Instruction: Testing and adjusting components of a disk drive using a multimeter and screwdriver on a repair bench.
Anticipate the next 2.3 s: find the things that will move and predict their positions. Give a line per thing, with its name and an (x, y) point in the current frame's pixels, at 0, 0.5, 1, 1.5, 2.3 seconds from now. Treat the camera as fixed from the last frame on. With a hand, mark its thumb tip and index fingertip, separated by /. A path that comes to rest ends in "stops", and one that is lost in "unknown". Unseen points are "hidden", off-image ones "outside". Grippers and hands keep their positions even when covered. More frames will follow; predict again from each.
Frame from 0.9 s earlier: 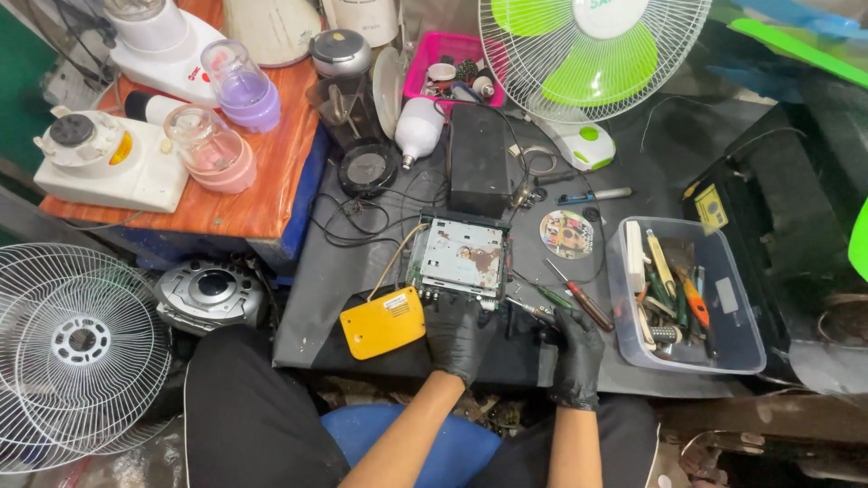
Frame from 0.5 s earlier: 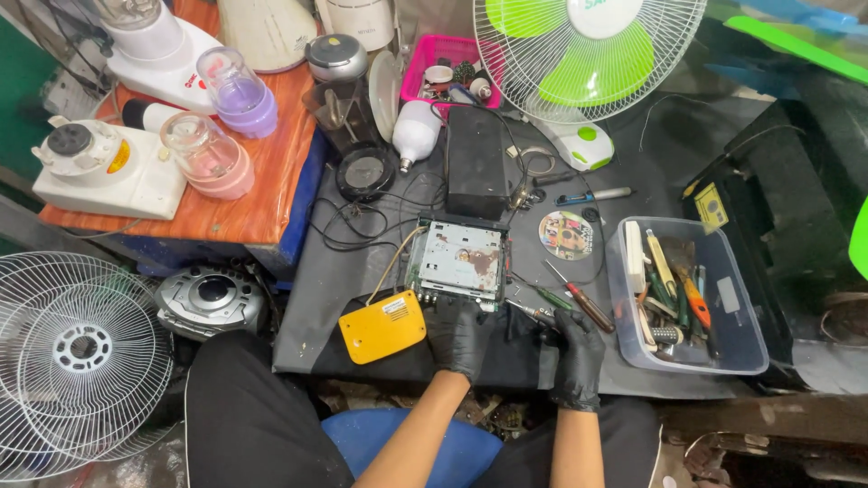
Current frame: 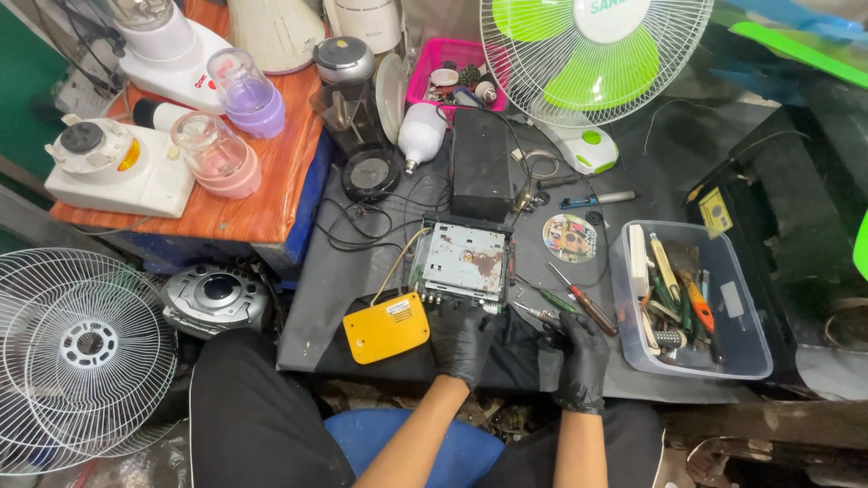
small metal hand tool: (540, 317) (553, 315) (525, 295) hidden hidden
left hand: (492, 321)/(484, 317) (490, 328)/(492, 316) (502, 301)/(500, 284) (424, 279)/(432, 268) (454, 318)/(446, 268)
right hand: (563, 315)/(565, 313) (572, 320)/(573, 322) (534, 319)/(541, 311) (512, 312)/(523, 298) (504, 302)/(508, 299)

